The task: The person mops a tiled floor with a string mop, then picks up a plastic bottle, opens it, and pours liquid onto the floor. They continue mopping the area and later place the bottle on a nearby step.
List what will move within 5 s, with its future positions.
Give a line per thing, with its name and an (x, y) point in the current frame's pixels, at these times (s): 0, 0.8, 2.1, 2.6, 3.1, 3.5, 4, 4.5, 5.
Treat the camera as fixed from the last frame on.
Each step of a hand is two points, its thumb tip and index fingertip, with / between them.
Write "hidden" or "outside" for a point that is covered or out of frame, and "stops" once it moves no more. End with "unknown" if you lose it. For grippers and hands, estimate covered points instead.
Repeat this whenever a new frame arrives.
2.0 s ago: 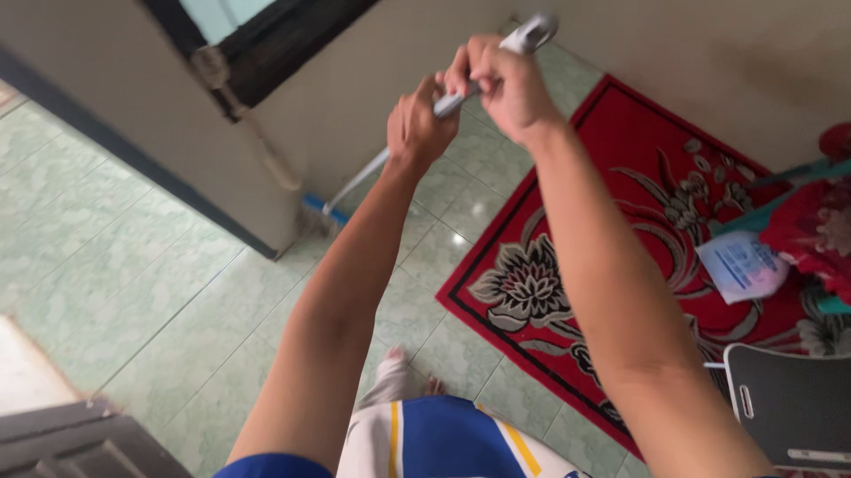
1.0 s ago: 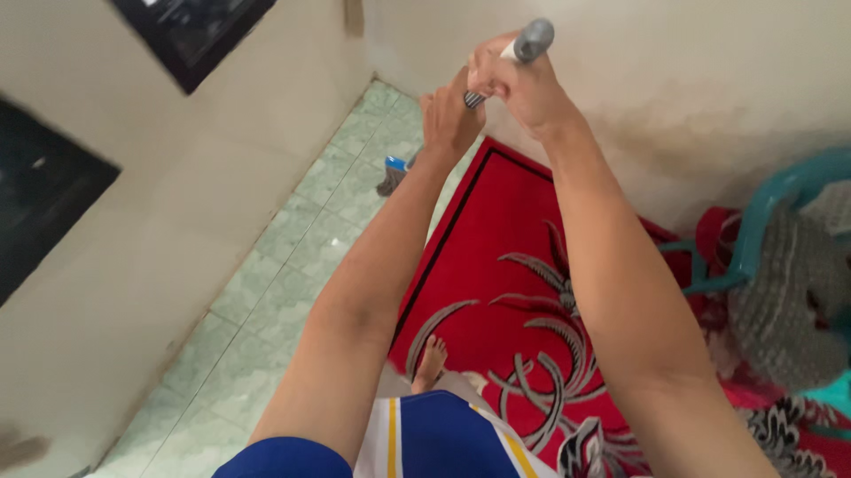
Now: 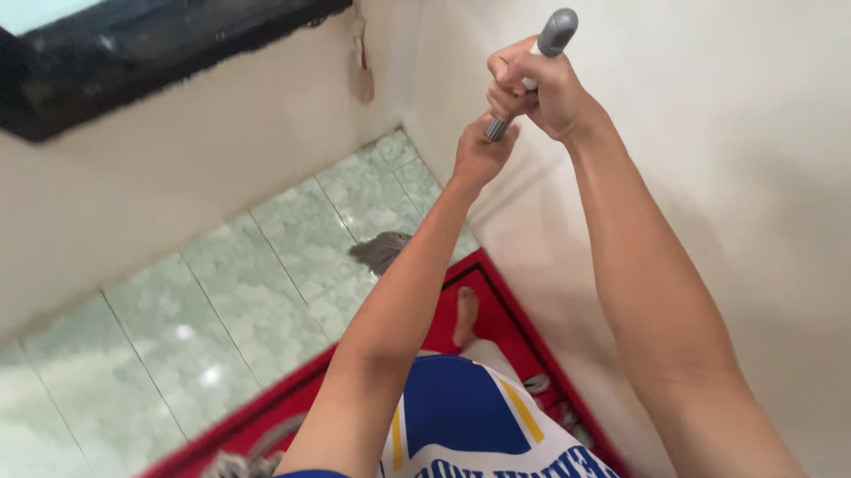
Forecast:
grey string mop with blue clamp: (386, 252) (456, 163) (456, 155) (498, 205) (501, 199) (448, 143) (423, 117) (455, 158) (483, 211)
left hand: (517, 128)/(510, 129) (512, 3)/(494, 17) (498, 112)/(489, 120) (520, 140)/(514, 155) (512, 132)/(504, 118) (473, 107)/(468, 90) (465, 91)/(456, 94) (496, 92)/(487, 112) (513, 124)/(508, 140)
right hand: (509, 78)/(531, 91) outside (509, 26)/(527, 68) (528, 34)/(548, 69) (547, 35)/(566, 53) (527, 50)/(536, 69) (499, 23)/(522, 46) outside/(536, 16) (516, 11)/(539, 43)

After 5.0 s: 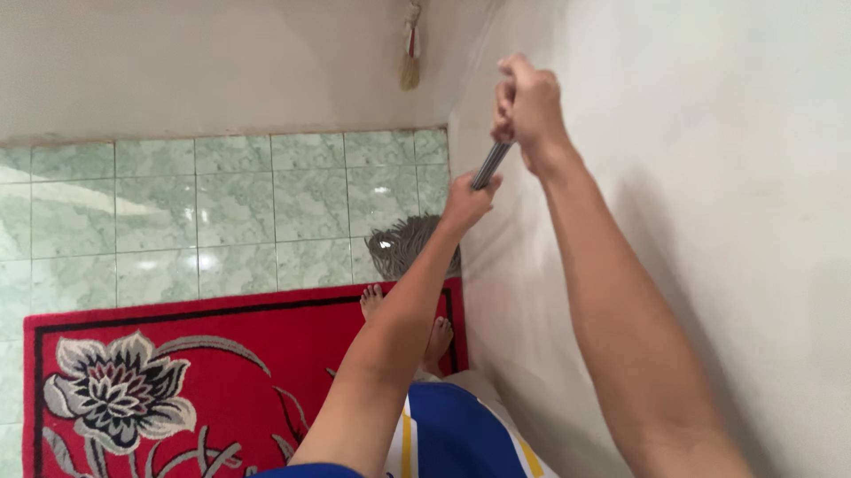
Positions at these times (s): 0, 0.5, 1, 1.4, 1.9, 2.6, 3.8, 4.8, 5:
grey string mop with blue clamp: (411, 246) (423, 236) (409, 118) (393, 129) (376, 236) (337, 153) (353, 245) (245, 120) (232, 115)
left hand: (499, 176)/(490, 190) (514, 163)/(505, 146) (476, 105)/(475, 85) (473, 98)/(461, 94) (441, 169)/(434, 164) (396, 110)/(399, 98) (378, 174)/(365, 179) (333, 105)/(333, 108) (319, 92)/(322, 97)
right hand: (509, 62)/(517, 106) (535, 53)/(556, 88) (486, 44)/(494, 80) outside/(486, 41) (408, 39)/(432, 83) (362, 23)/(385, 61) outside/(351, 76) (239, 35)/(267, 68) outside/(239, 40)

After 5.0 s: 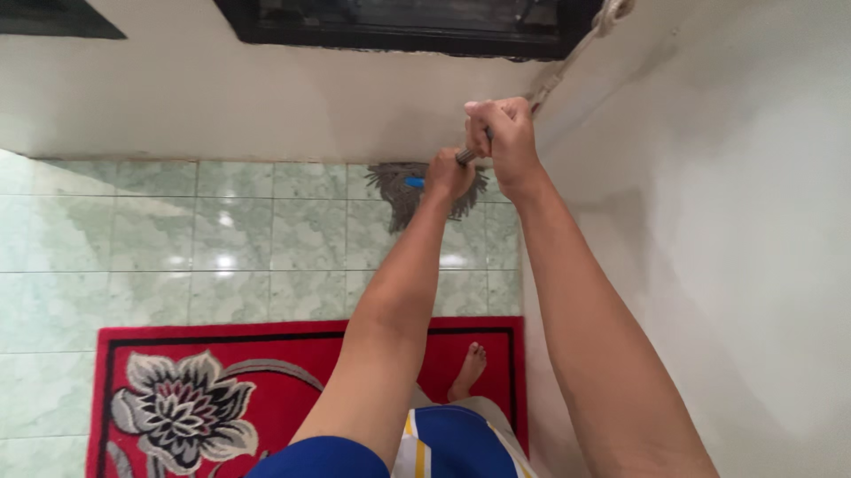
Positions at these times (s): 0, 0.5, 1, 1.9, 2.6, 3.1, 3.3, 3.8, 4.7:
grey string mop with blue clamp: (412, 187) (389, 233) (418, 328) (361, 253) (342, 234) (353, 312) (349, 338) (323, 296) (282, 174)
left hand: (469, 159)/(468, 162) (459, 180)/(450, 186) (442, 239)/(428, 245) (425, 200)/(426, 197) (414, 193)/(410, 195) (386, 227)/(375, 229) (383, 245)/(372, 248) (419, 204)/(421, 202) (371, 137)/(374, 141)
right hand: (472, 104)/(488, 145) (468, 87)/(479, 142) (431, 141)/(446, 191) (406, 197)/(416, 227) (407, 133)/(411, 179) (356, 131)/(361, 186) (346, 140)/(350, 193) (381, 122)/(408, 163) (353, 67)/(372, 91)

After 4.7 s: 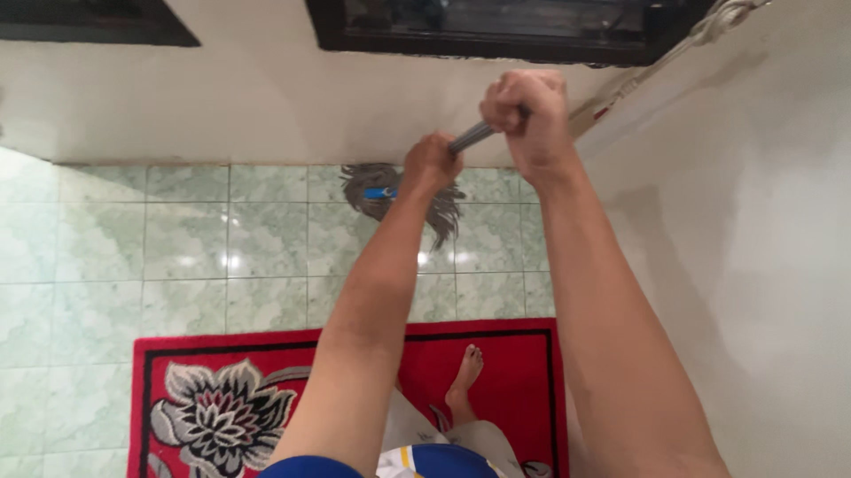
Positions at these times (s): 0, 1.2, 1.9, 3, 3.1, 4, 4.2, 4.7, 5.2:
grey string mop with blue clamp: (383, 194) (399, 346) (415, 367) (263, 200) (257, 215) (309, 359) (275, 354) (350, 377) (270, 343)
left hand: (456, 150)/(456, 154) (428, 251)/(425, 257) (438, 264)/(440, 261) (360, 173)/(359, 172) (354, 178)/(354, 179) (360, 261)/(351, 267) (385, 260)/(380, 267) (398, 286)/(405, 289) (304, 246)/(309, 242)
right hand: (508, 91)/(526, 116) (422, 161)/(446, 200) (408, 219)/(437, 249) (276, 122)/(305, 166) (266, 119)/(297, 170) (283, 167)/(304, 214) (332, 179)/(352, 222) (336, 229)/(361, 259) (206, 206)/(233, 235)

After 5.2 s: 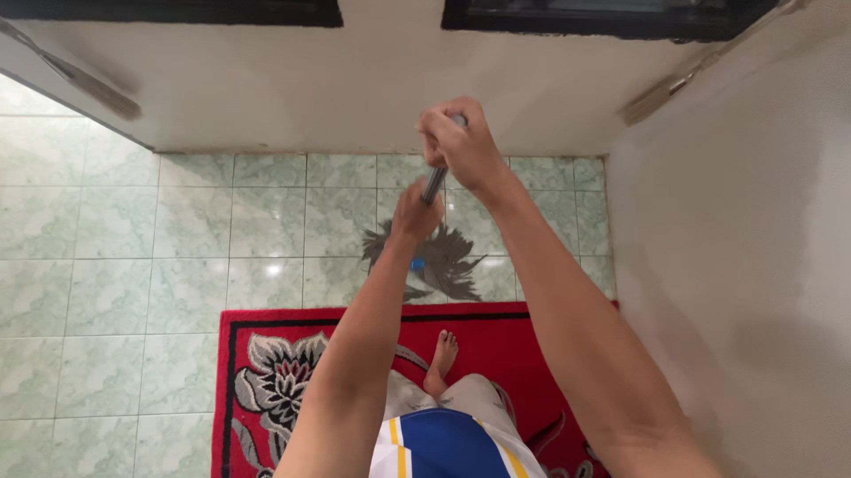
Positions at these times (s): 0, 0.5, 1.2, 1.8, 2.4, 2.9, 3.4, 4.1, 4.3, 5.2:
grey string mop with blue clamp: (425, 262) (359, 137) (328, 179) (353, 273) (371, 279) (315, 232) (280, 145) (306, 248) (313, 293) (237, 246)
left hand: (434, 191)/(436, 189) (429, 126)/(425, 118) (407, 129)/(398, 137) (394, 198)/(384, 205) (394, 200)/(394, 199) (378, 167)/(377, 155) (360, 129)/(358, 131) (345, 178)/(336, 185) (343, 207)/(335, 213) (338, 179)/(340, 177)
right hand: (423, 119)/(445, 142) (418, 69)/(436, 94) outside/(390, 38) (343, 62)/(361, 108) (349, 92)/(366, 129) (319, 82)/(342, 110) (287, 57)/(308, 91) (264, 50)/(292, 97) (261, 77)/(285, 121) (217, 84)/(235, 116)

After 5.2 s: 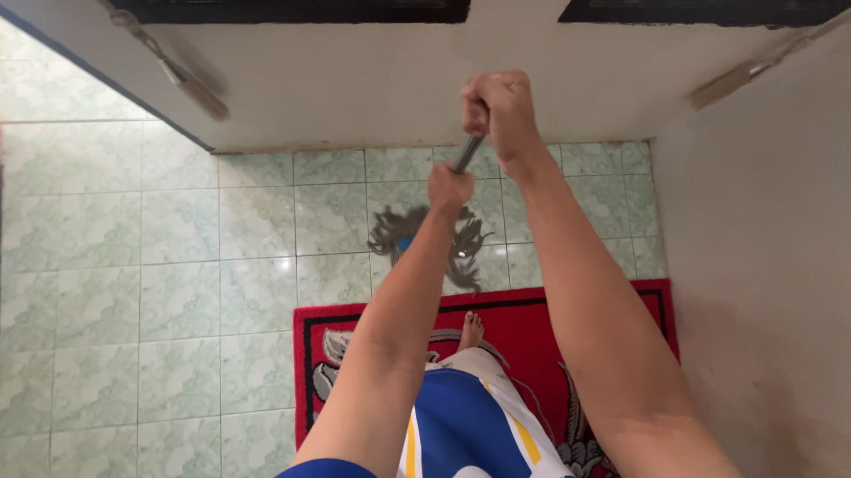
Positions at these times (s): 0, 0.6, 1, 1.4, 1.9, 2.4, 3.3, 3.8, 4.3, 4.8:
grey string mop with blue clamp: (404, 242) (385, 151) (375, 193) (395, 258) (393, 287) (351, 236) (287, 166) (253, 240) (292, 296) (310, 283)
left hand: (463, 173)/(461, 171) (438, 131)/(428, 135) (434, 146)/(426, 147) (416, 181)/(409, 187) (411, 203)/(406, 213) (401, 164)/(402, 164) (356, 132)/(357, 133) (331, 176)/(333, 179) (328, 211)/(325, 214) (337, 202)/(339, 192)
right hand: (472, 87)/(490, 117) (413, 83)/(431, 113) (417, 40)/(444, 90) (383, 62)/(412, 109) (377, 88)/(402, 131) (365, 92)/(390, 120) (280, 38)/(314, 94) (229, 45)/(271, 101) (216, 84)/(257, 131) (213, 104)/(243, 132)

